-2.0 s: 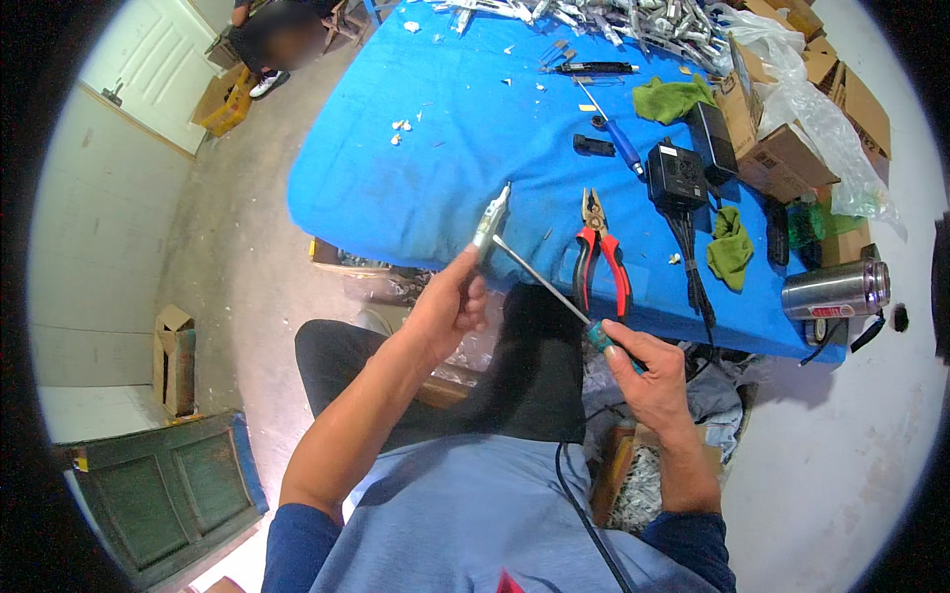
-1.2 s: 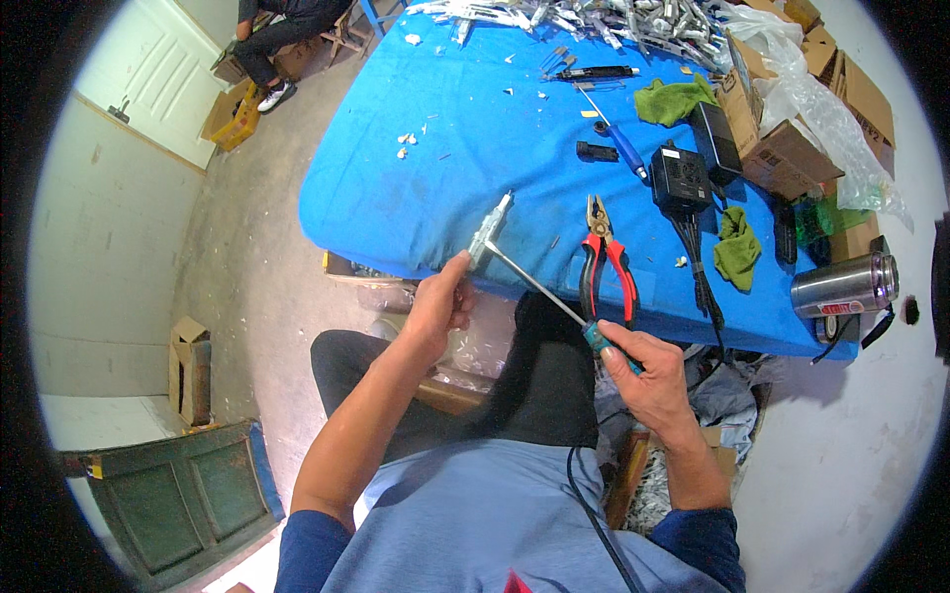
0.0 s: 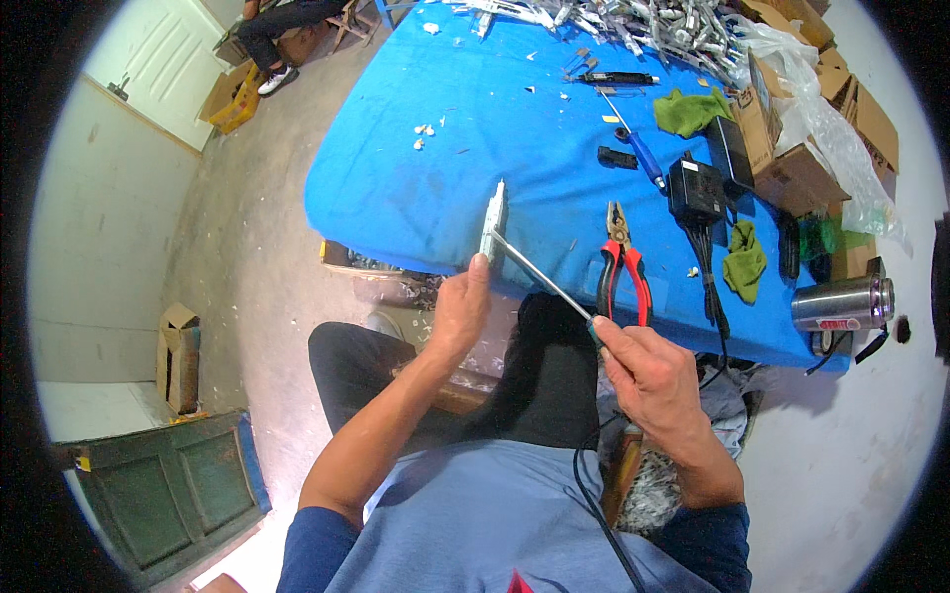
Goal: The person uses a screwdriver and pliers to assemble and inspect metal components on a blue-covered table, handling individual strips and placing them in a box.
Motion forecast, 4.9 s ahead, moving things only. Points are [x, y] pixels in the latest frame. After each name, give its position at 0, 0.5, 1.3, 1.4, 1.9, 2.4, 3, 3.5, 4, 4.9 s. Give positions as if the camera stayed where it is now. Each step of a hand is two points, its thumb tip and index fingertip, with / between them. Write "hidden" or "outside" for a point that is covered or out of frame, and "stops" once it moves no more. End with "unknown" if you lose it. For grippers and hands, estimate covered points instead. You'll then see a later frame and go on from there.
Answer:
teal-handled screwdriver: [576, 307] [582, 301] [617, 281] [620, 281] [609, 278] [616, 275] [599, 277] [608, 261] [602, 273] [610, 253]
white and silver metal strip component: [491, 227] [497, 227] [523, 234] [523, 232] [523, 234] [525, 234] [517, 232] [508, 226] stops
left hand: [478, 256]/[482, 305] [490, 258]/[488, 299] [510, 259]/[510, 304] [510, 256]/[508, 306] [507, 259]/[503, 308] [515, 263]/[511, 310] [514, 261]/[515, 306] [511, 257]/[514, 304] [509, 256]/[495, 300] [507, 245]/[495, 301]
right hand: [609, 357]/[602, 323] [620, 351]/[610, 315] [661, 322]/[654, 290] [665, 324]/[658, 291] [655, 320]/[644, 292] [665, 317]/[650, 290] [637, 323]/[630, 300] [652, 288]/[642, 272] [638, 312]/[630, 288] [655, 275]/[640, 253]

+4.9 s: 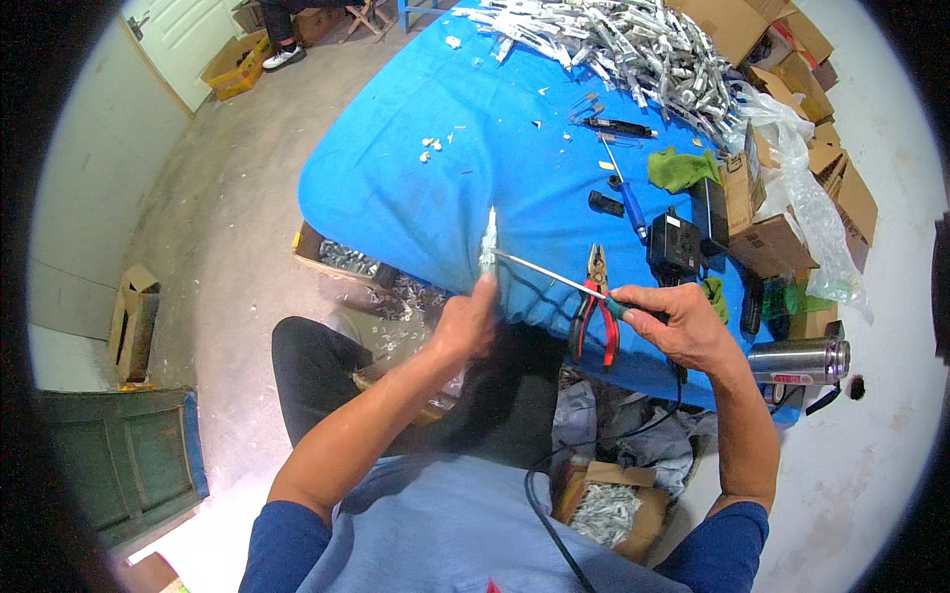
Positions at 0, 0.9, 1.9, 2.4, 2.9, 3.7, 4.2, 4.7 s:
teal-handled screwdriver: [589, 292] [588, 301] [578, 298] [587, 288] [575, 275] [576, 289] [574, 294] [569, 282]
left hand: [490, 270]/[470, 322] [492, 272]/[471, 327] [489, 275]/[481, 333] [490, 279]/[486, 335] [492, 279]/[475, 331] [490, 277]/[479, 333] [489, 278]/[470, 330] [489, 278]/[470, 330]
right hand: [628, 317]/[617, 296] [628, 339]/[619, 314] [618, 347]/[609, 321] [629, 317]/[614, 293] [616, 314]/[604, 290] [612, 328]/[607, 306] [612, 332]/[608, 311] [611, 309]/[600, 287]

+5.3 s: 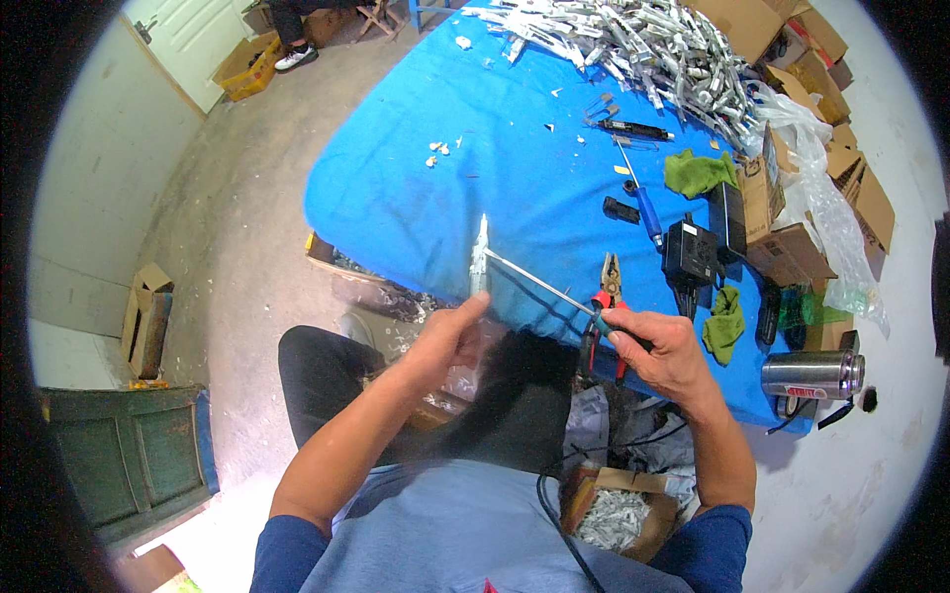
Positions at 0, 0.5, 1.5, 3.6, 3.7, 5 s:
teal-handled screwdriver: [574, 302] [573, 300] [567, 283] [558, 286] [558, 287] [554, 304]
white and silver metal strip component: [479, 259] [476, 259] [463, 262] [461, 263] stops
right hand: [615, 340]/[610, 317] [610, 339]/[605, 314] [612, 309]/[603, 288] [603, 308]/[591, 286] [603, 313]/[591, 289] [596, 327]/[587, 310]

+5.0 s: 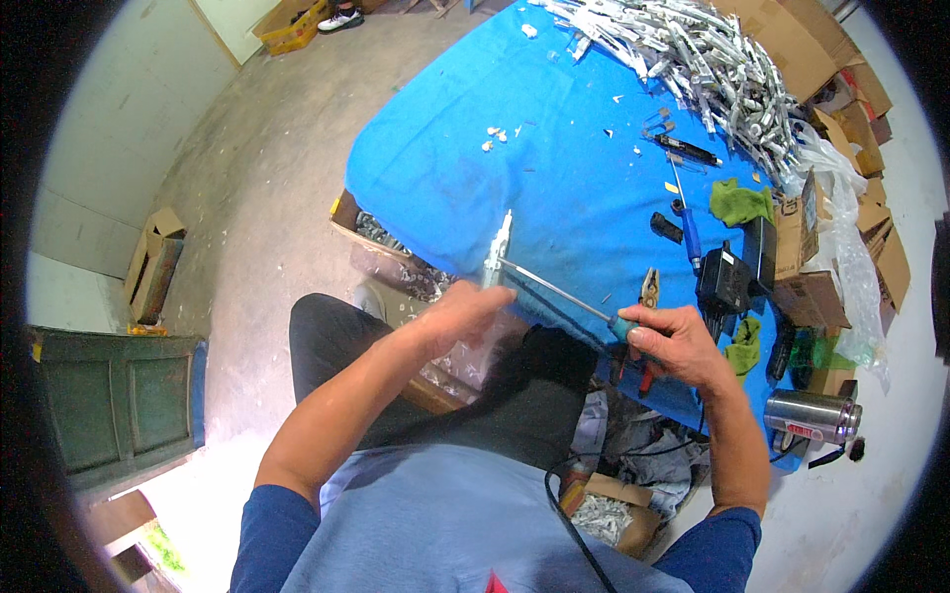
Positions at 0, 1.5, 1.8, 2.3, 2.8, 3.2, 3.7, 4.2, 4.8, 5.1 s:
teal-handled screwdriver: [592, 310] [554, 350] [539, 343] [536, 344] [544, 345] [536, 354] [550, 348] [552, 346] [553, 335] [555, 332]
white and silver metal strip component: [497, 255] [490, 257] [477, 255] [485, 258] [486, 260] [506, 262] [495, 262] [494, 258] [493, 247] [492, 245]
left hand: [512, 290]/[485, 313] [453, 244]/[459, 289] [426, 235]/[430, 269] [444, 242]/[442, 276] [433, 235]/[440, 275] [456, 229]/[462, 270] [448, 225]/[453, 265] [451, 225]/[452, 265] [454, 227]/[456, 264] [453, 229]/[459, 264]
right hand: [631, 339]/[622, 320] [579, 396]/[578, 368] [561, 392]/[565, 364] [556, 402]/[563, 371] [568, 398]/[574, 367] [560, 402]/[559, 376] [577, 397]/[582, 371] [578, 395]/[581, 370] [579, 383]/[581, 354] [582, 379]/[581, 351]

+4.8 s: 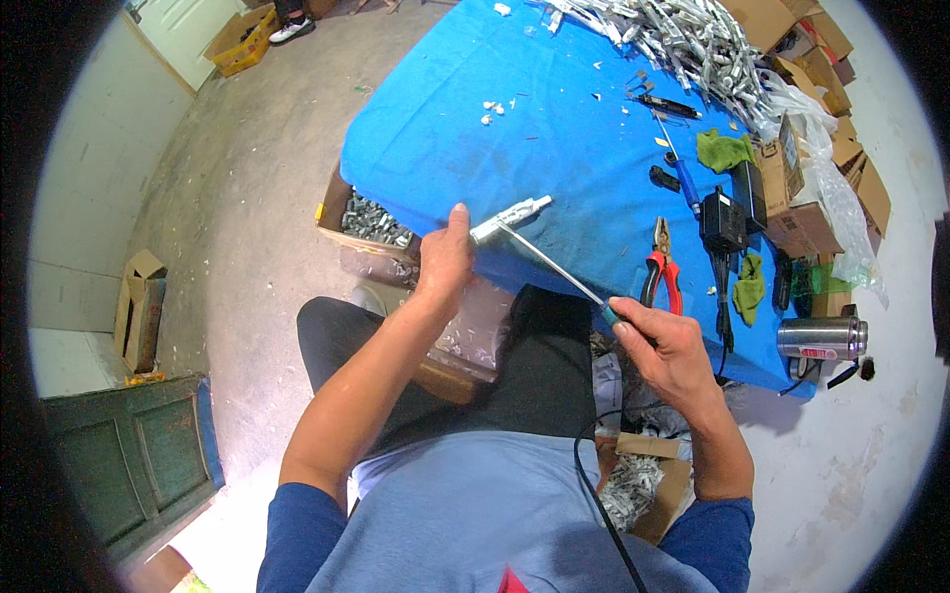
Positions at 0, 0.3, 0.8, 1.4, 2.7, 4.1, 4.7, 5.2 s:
teal-handled screwdriver: [586, 291] [587, 288] [578, 310] [631, 226] [659, 184] [579, 298] [576, 284] [581, 276]
red and black pliers: [661, 264] [661, 264] [661, 264] [641, 325] [594, 331] [461, 308] stops
right hand: [620, 332]/[616, 305] [621, 329]/[615, 302] [599, 338]/[592, 320] [638, 280]/[651, 249] [657, 233]/[675, 205] [620, 342]/[615, 316] [620, 328]/[611, 297] [618, 323]/[609, 288]

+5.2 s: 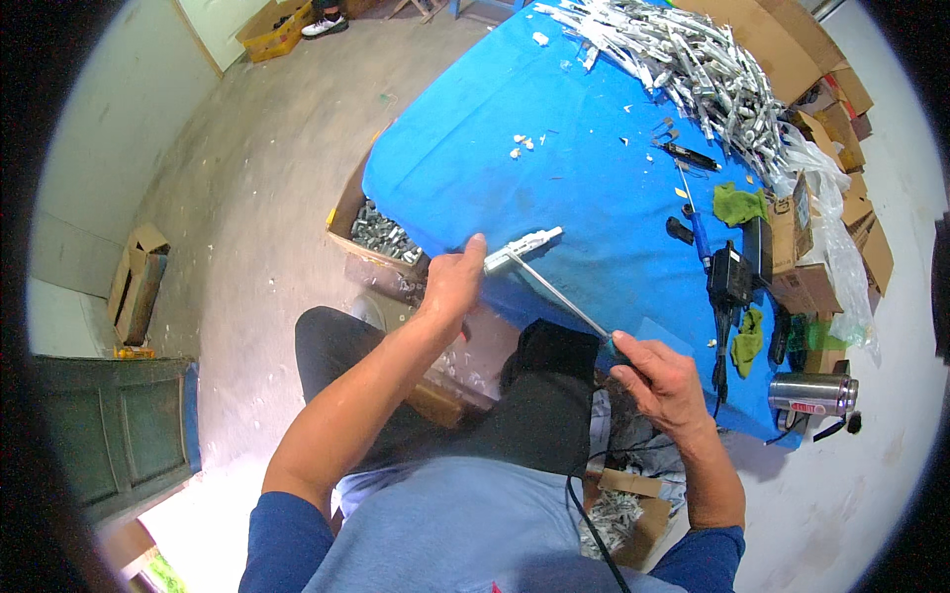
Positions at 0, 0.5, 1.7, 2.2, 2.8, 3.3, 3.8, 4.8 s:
teal-handled screwdriver: [591, 322] [592, 319] [613, 271] [623, 268] [498, 280] [546, 366] [558, 357] [563, 335]
white and silver metal strip component: [517, 249] [514, 251] [521, 310] [545, 353] [515, 405] [498, 393] [503, 390] [562, 364]
left hand: [481, 237]/[479, 276] [473, 236]/[477, 278] [482, 288]/[479, 330] [507, 347]/[502, 389] [530, 370]/[530, 396] [501, 354]/[509, 391] [498, 358]/[510, 388] [543, 348]/[538, 373]
right hand: [621, 370]/[617, 336] [625, 350]/[619, 325] [587, 314]/[586, 307] [587, 322]/[597, 307] [514, 349]/[513, 327] [521, 416]/[530, 410] [524, 422]/[537, 411] [616, 363]/[611, 342]

